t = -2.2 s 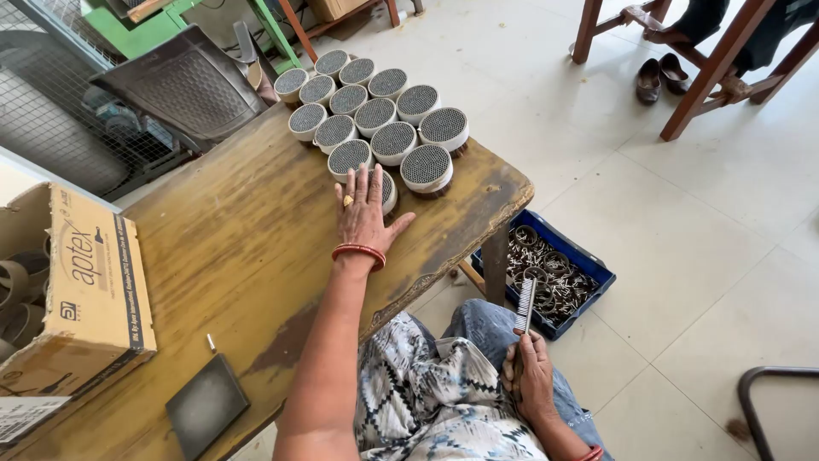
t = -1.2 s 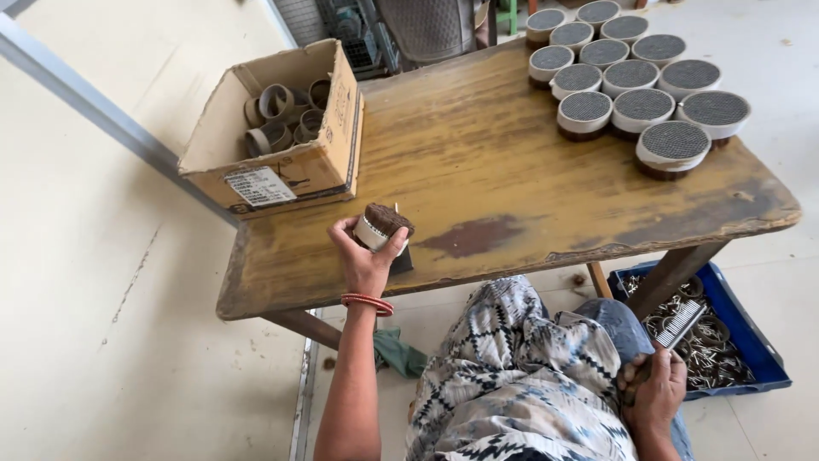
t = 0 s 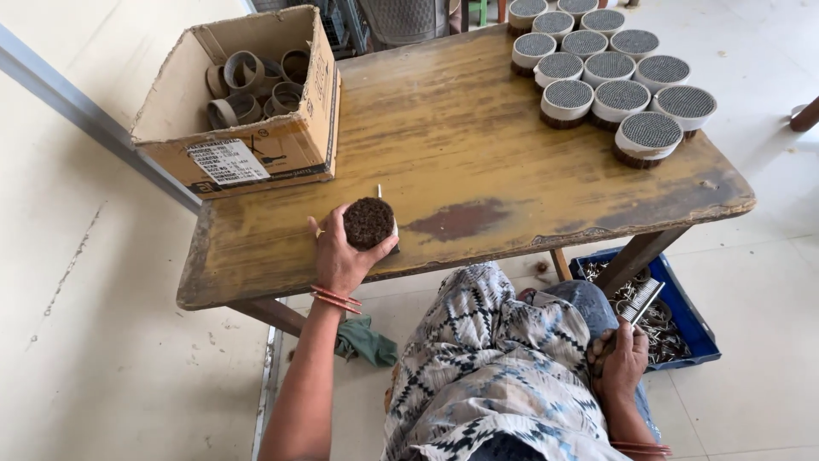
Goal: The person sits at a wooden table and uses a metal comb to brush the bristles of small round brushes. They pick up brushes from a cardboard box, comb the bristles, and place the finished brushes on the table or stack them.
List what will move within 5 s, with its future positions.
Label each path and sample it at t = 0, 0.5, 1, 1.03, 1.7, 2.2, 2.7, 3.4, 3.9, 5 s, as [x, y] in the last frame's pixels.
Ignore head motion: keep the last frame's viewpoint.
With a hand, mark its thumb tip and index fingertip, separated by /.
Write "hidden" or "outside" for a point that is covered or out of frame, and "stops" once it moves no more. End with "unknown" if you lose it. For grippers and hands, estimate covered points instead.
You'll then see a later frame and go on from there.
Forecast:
metal comb: [641, 303] [641, 302] [646, 287] [648, 290] [747, 326] [691, 328] [672, 328] [670, 328] [657, 320] [659, 312]
round white brush with brown bristles: [370, 225] [417, 260] [541, 319] [547, 319] [666, 312] [648, 307] [651, 318] [657, 320] [645, 309] [639, 308]
left hand: [395, 239]/[349, 203] [444, 281]/[399, 232] [536, 334]/[536, 301] [543, 328]/[544, 298] [645, 282]/[676, 286] [655, 327]/[648, 295] [654, 336]/[650, 308] [657, 332]/[662, 315] [646, 323]/[647, 305] [640, 322]/[645, 303]
right hand: [628, 324]/[623, 320] [626, 324]/[620, 318] [635, 315]/[625, 309] [637, 318]/[627, 311] [725, 348]/[723, 341] [694, 356]/[708, 331] [686, 360]/[694, 332] [676, 359]/[687, 336] [671, 351]/[681, 325] [662, 339]/[675, 313]

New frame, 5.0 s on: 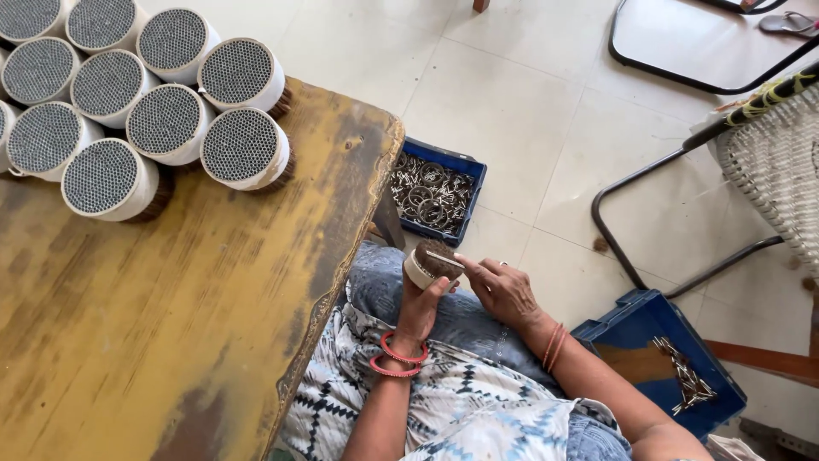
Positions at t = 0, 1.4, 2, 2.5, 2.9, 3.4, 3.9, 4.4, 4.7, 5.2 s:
metal comb: [447, 260] [450, 277] [453, 276] [488, 219] [440, 276] [460, 265] [441, 277] [451, 273] [435, 264] [436, 278]
round white brush with brown bristles: [433, 265] [431, 271] [426, 265] [446, 288] [424, 270] [419, 269] [421, 274] [415, 272] [426, 278] [417, 276]
left hand: [444, 278]/[431, 250] [439, 282]/[427, 254] [436, 281]/[417, 257] [448, 303]/[435, 263] [433, 285]/[418, 259] [429, 287]/[408, 256] [432, 287]/[415, 256] [426, 288]/[405, 258] [427, 289]/[415, 259] [420, 289]/[412, 258]
right hand: [469, 277]/[457, 252] [474, 288]/[460, 266] [476, 285]/[465, 266] [498, 242]/[497, 226] [467, 288]/[453, 264] [477, 278]/[470, 257] [465, 289]/[451, 266] [472, 287]/[462, 264] [460, 280]/[446, 255] [464, 287]/[448, 267]

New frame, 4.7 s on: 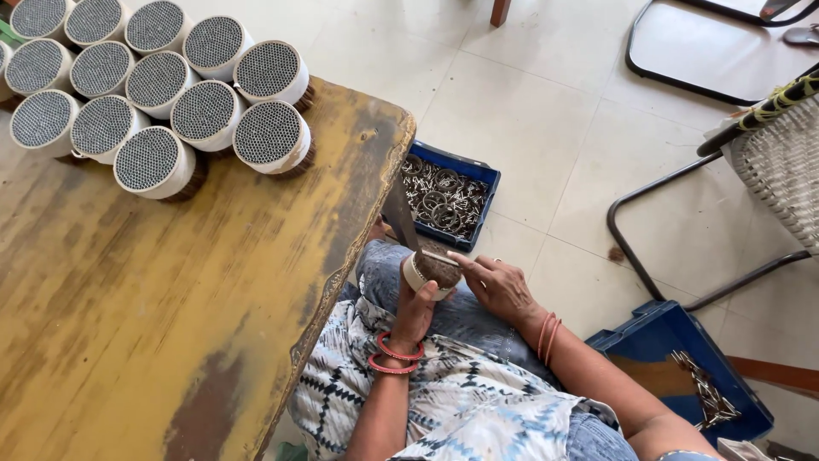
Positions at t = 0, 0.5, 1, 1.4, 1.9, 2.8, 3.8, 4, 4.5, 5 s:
metal comb: [442, 259] [442, 270] [464, 249] [440, 257] [452, 302] outside outside [19, 342] outside outside
round white brush with brown bristles: [433, 271] [424, 268] [418, 258] [427, 262] [413, 281] outside outside outside outside outside
left hand: [433, 281]/[423, 254] [426, 280]/[420, 252] [425, 273]/[408, 247] [430, 274]/[430, 250] [427, 311]/[400, 259] outside outside outside outside/[144, 445] outside/[117, 448]
right hand: [465, 275]/[452, 250] [469, 280]/[453, 260] [481, 263]/[473, 242] [460, 270]/[448, 246] [476, 293]/[462, 281] [216, 442]/outside [159, 447]/outside [107, 335]/[34, 316] [181, 439]/outside [208, 434]/outside

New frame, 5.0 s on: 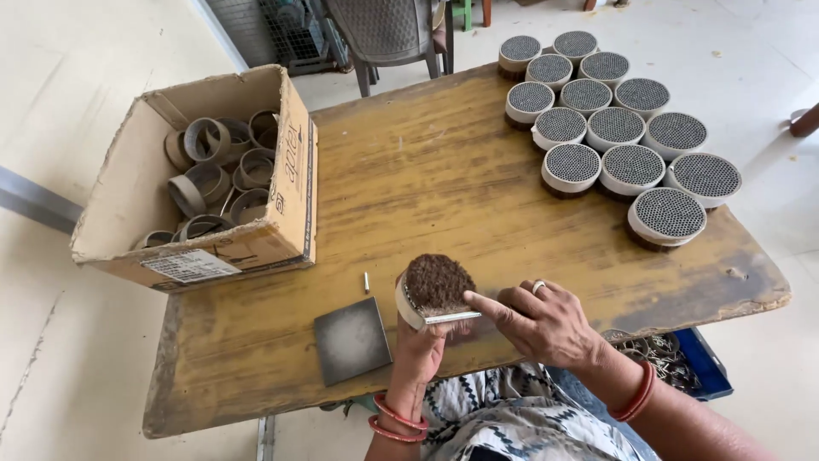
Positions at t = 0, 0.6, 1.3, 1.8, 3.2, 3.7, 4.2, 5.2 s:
metal comb: [454, 318] [485, 234] [484, 273] [479, 231] [518, 240] [503, 259] [501, 276] [490, 285]
round white brush with brown bristles: [434, 291] [440, 305] [439, 302] [472, 351] [343, 340] [299, 323] [292, 302] [292, 302]
round white brush with brown bristles: [665, 219] [665, 219] [665, 219] [665, 219] [665, 219] [665, 219] [665, 219] [445, 276]
left hand: [441, 326]/[427, 277] [439, 337]/[424, 272] [443, 336]/[425, 277] [476, 406]/[472, 309] [373, 351]/[316, 322] [324, 331]/[269, 313] [665, 270]/[690, 172] [470, 307]/[432, 257]
right hand: [502, 323]/[470, 291] [519, 258]/[506, 223] [518, 290]/[504, 254] [519, 256]/[504, 224] [540, 263]/[533, 236] [537, 281]/[522, 254] [546, 288]/[541, 255] [527, 302]/[512, 264]

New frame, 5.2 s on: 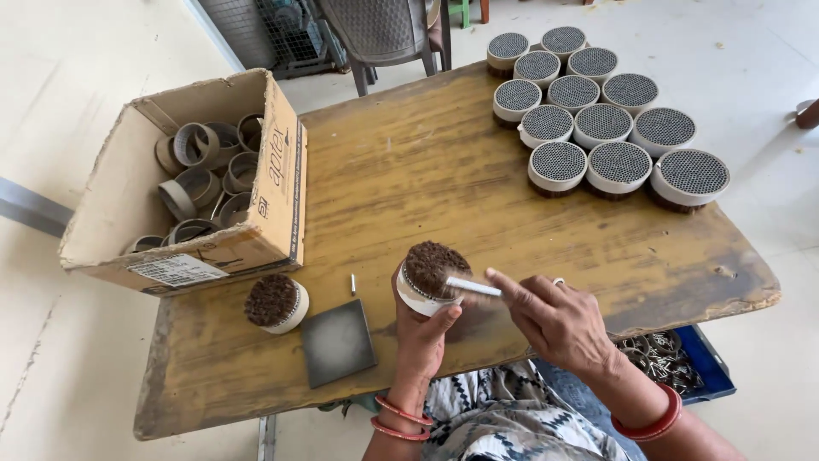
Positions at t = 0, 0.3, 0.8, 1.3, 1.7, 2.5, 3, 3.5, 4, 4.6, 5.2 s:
metal comb: [475, 287] [456, 316] [451, 283] [454, 321] [515, 185] [498, 191] [451, 325] [480, 260] [447, 263] [446, 326] [464, 316]
round white brush with brown bristles: [431, 278] [431, 288] [437, 299] [431, 303] [475, 370] [469, 364] [428, 311] [438, 307] [439, 328] [424, 313] [418, 305]
left hand: [455, 309]/[420, 259] [452, 316]/[419, 266] [451, 329]/[428, 269] [440, 336]/[415, 274] [462, 400]/[447, 307] [460, 390]/[455, 306] [437, 344]/[417, 279] [449, 362]/[425, 283] [452, 385]/[438, 298] [434, 347]/[412, 282] [432, 345]/[404, 278]
right hand: [513, 304]/[497, 266] [506, 324]/[475, 292] [492, 300]/[468, 266] [500, 324]/[470, 295] [529, 231]/[521, 200] [514, 244]/[505, 223] [494, 324]/[462, 298] [512, 281]/[500, 245] [495, 274]/[478, 247] [486, 328]/[453, 302] [501, 311]/[481, 280]

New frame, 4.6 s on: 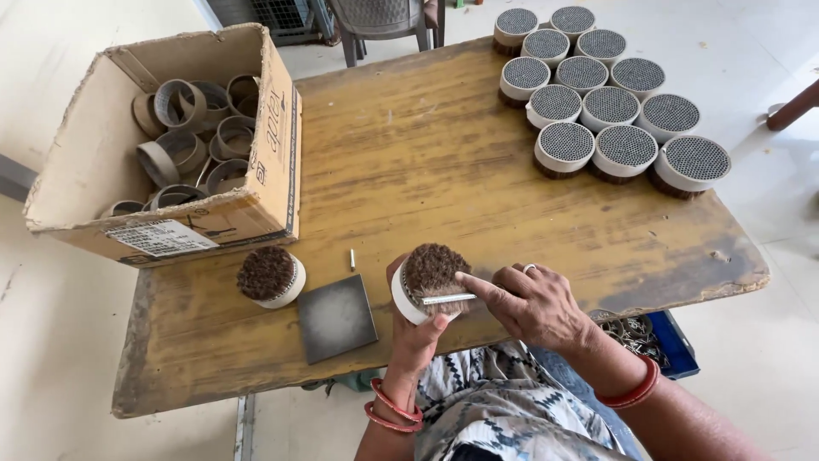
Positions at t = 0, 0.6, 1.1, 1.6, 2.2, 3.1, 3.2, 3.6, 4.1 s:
metal comb: [450, 298] [471, 288] [439, 273] [453, 310] [471, 303] [462, 313] [455, 304] [482, 217] [458, 335]
left hand: [443, 317]/[416, 254] [441, 315]/[408, 250] [439, 325]/[420, 257] [440, 322]/[407, 257] [441, 326]/[408, 255] [452, 325]/[418, 257] [449, 329]/[423, 261] [450, 345]/[420, 263] [445, 326]/[408, 260]
right hand: [490, 302]/[460, 274] [508, 284]/[492, 252] [478, 281]/[454, 247] [494, 304]/[466, 282] [507, 289]/[490, 262] [500, 307]/[472, 285] [494, 305]/[468, 280] [512, 241]/[501, 202] [498, 323]/[469, 303]

